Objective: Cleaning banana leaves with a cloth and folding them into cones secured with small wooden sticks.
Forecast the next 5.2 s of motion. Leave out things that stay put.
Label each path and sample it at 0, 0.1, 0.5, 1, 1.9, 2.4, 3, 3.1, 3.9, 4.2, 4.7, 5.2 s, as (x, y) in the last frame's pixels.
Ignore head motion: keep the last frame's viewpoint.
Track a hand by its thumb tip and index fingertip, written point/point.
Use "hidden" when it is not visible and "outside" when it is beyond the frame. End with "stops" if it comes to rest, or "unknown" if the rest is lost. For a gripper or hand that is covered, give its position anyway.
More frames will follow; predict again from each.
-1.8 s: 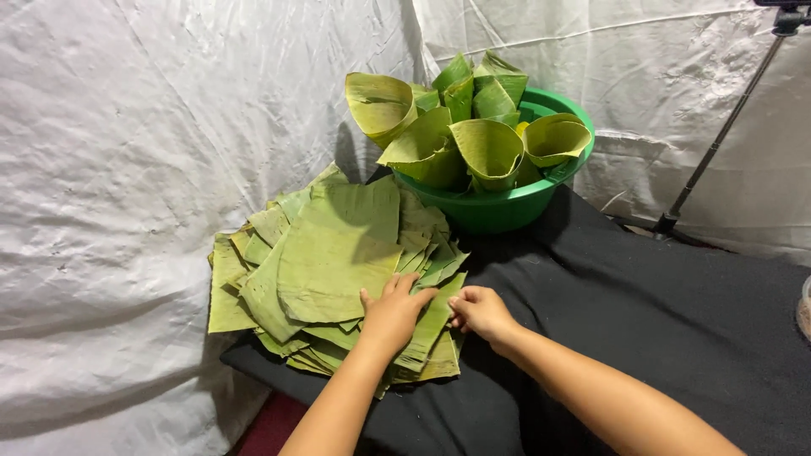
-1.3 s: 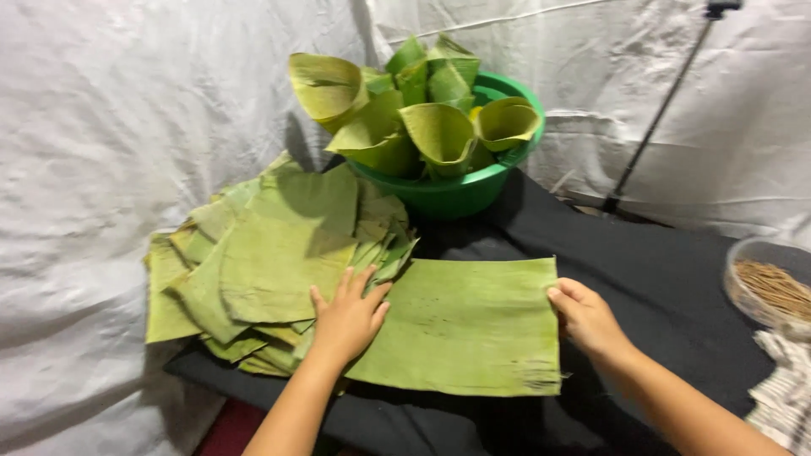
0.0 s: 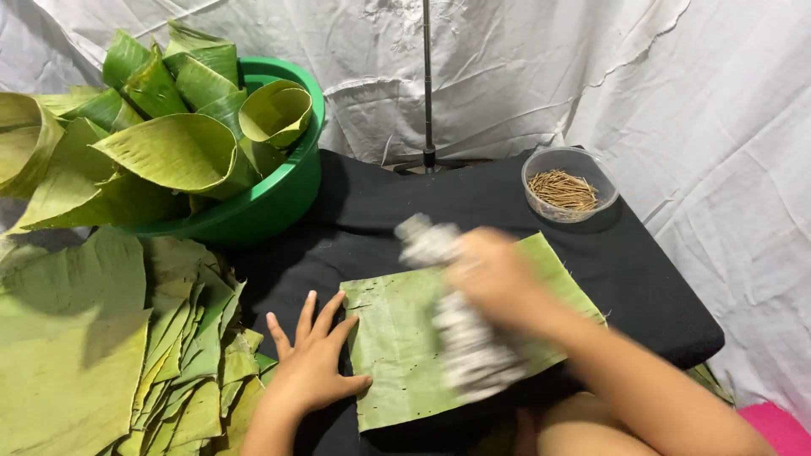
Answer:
green banana leaf sheet: (437, 336) (437, 336) (437, 336) (437, 336) (437, 336) (456, 313) (481, 318) (482, 315) (482, 315) (482, 315) (482, 315) (478, 309)
white checkered cloth: (463, 317) (392, 364) (475, 321) (519, 278) (642, 292) (683, 283) (683, 283) (652, 278) (411, 356) (465, 318) (609, 297) (681, 295)
left hand: (365, 385)/(351, 323) (368, 383)/(347, 338) (368, 388)/(350, 326) (369, 388)/(349, 328) (378, 403)/(360, 364) (363, 361)/(363, 369) (364, 354)/(363, 328) (374, 365)/(368, 331) (373, 383)/(357, 333) (377, 387)/(364, 342) (376, 378)/(365, 343) (411, 383)/(413, 370)
right hand: (459, 276)/(461, 272) (382, 323)/(371, 290) (467, 318)/(444, 269) (530, 258)/(504, 232) (639, 281)/(598, 264) (593, 257)/(577, 239) (588, 245)/(586, 229) (609, 267)/(600, 225) (361, 327)/(355, 287) (416, 303)/(408, 271) (586, 265)/(562, 242) (574, 284)/(558, 252)

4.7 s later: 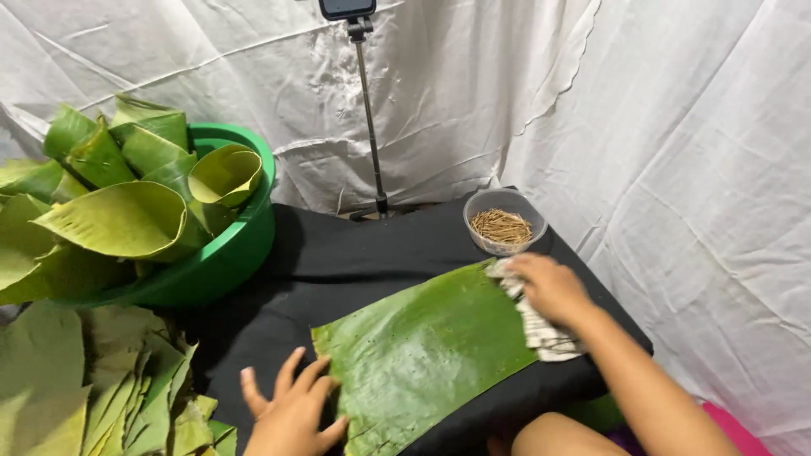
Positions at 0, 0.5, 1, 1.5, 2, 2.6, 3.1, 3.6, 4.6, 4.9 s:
green banana leaf sheet: (424, 351) (432, 338) (422, 335) (407, 356) (399, 354) (386, 372) (370, 376) (384, 364) (447, 310) (454, 211)
white checkered cloth: (539, 314) (562, 305) stops
left hand: (345, 423)/(332, 387) (381, 422)/(382, 409) (279, 362)/(288, 332) (344, 394)/(349, 363) (348, 390)/(341, 402) (388, 438)/(377, 343) (369, 418)/(397, 357) (387, 424)/(387, 366) (394, 369)/(423, 380) (408, 275)/(430, 282)
right hand: (533, 288)/(511, 268) (524, 307)/(508, 278) (540, 258)/(530, 243) (469, 272)/(462, 264) (461, 310)/(459, 303) (443, 385)/(418, 383) (446, 432)/(403, 332) (423, 368)/(410, 332) (457, 352)/(427, 306) (535, 202)/(536, 186)

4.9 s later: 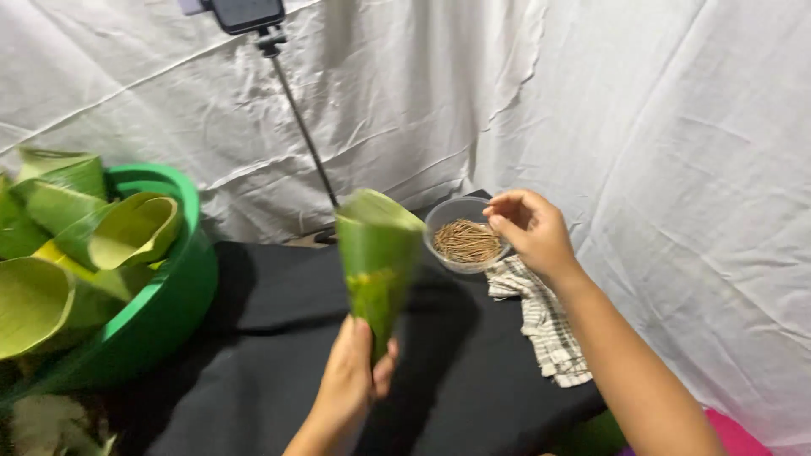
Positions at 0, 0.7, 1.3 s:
green banana leaf sheet: (376, 269) (398, 251) (395, 255)
left hand: (361, 320)/(389, 322) (397, 285)/(419, 283) (392, 284)/(421, 275)
right hand: (494, 222)/(493, 204) (486, 261)/(479, 258) (461, 256)/(457, 244)

